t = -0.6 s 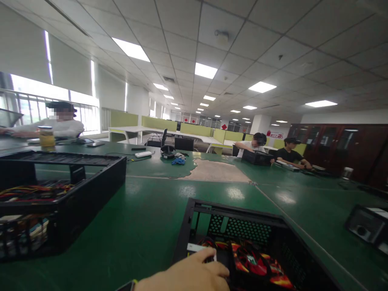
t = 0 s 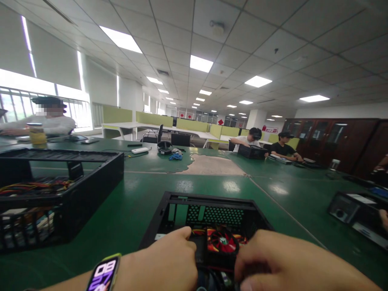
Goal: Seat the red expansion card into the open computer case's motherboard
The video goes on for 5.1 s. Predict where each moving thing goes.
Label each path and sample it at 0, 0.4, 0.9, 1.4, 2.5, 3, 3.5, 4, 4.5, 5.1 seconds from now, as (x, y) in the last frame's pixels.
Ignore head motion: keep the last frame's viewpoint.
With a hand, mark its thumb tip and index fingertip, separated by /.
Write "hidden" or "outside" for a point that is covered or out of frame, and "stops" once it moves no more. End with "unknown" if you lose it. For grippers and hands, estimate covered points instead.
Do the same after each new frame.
red expansion card: (219, 244) (236, 255) (220, 236) (221, 242) (211, 221) (215, 220) (216, 220) (222, 224) stops
open black computer case with motherboard: (209, 244) (212, 252) stops
left hand: outside (218, 237)/(214, 234) (203, 265)/(203, 253) (199, 273)/(203, 273) (205, 271)/(208, 273) (204, 264)/(205, 258) unknown

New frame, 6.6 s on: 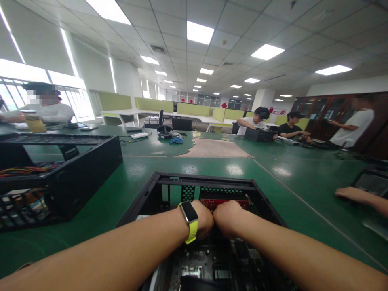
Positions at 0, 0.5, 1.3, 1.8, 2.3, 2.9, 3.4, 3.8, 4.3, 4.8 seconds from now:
left hand: (199, 241)/(202, 232) (196, 243)/(199, 234) (193, 243)/(198, 236) (189, 244)/(198, 238) (188, 248)/(197, 240) (191, 242)/(196, 240) (187, 246)/(195, 241) (187, 242)/(193, 237) (190, 241)/(195, 238) (190, 240)/(195, 239)

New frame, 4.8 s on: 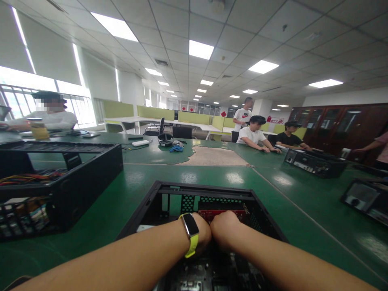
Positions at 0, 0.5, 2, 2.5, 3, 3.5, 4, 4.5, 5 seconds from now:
left hand: (189, 253)/(194, 252) (186, 257)/(196, 249) (190, 257)/(197, 246) (193, 260)/(198, 247) (193, 258)/(197, 251) (188, 255)/(199, 246) (191, 258)/(198, 247) (190, 257)/(197, 249) (194, 256)/(198, 245)

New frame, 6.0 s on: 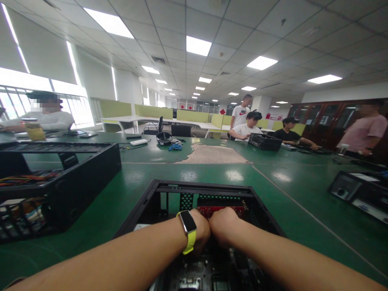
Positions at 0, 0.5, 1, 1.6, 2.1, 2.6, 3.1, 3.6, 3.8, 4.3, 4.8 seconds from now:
red expansion card: (220, 211) (220, 211) (220, 211) (221, 212) (221, 212) (218, 222) (223, 226) (223, 223) (222, 220) (219, 209) (222, 212)
left hand: (189, 256)/(196, 247) (187, 255)/(195, 246) (190, 250)/(194, 245) (194, 250)/(197, 245) unknown
right hand: (224, 248)/(214, 231) (224, 246)/(214, 230) (223, 247)/(214, 230) (222, 246)/(214, 230) (223, 245)/(215, 230) (219, 212)/(218, 216) (225, 185)/(227, 185) (222, 182)/(226, 184) (222, 180)/(224, 182) (218, 174)/(221, 175) (219, 168)/(223, 170)

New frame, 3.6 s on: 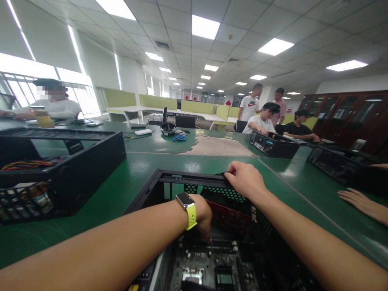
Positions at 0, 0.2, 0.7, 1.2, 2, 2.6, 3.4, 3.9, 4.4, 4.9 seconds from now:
red expansion card: (228, 216) (227, 213) (223, 202) (227, 205) (211, 197) (210, 194) (217, 196) stops
left hand: (209, 251)/(203, 230) (209, 245)/(205, 227) (210, 225)/(201, 215) (216, 221)/(212, 209) (197, 221)/(197, 212) (189, 220)/(192, 217) (198, 223)/(200, 217) (198, 228)/(201, 219) stops
right hand: (228, 174)/(232, 176) (227, 172)/(230, 174) (223, 166)/(227, 168) (226, 160)/(229, 162) (215, 201)/(215, 193) (221, 192)/(220, 190) (220, 223)/(218, 218) (224, 229)/(217, 217) (224, 230)/(218, 217) (222, 233)/(218, 217)

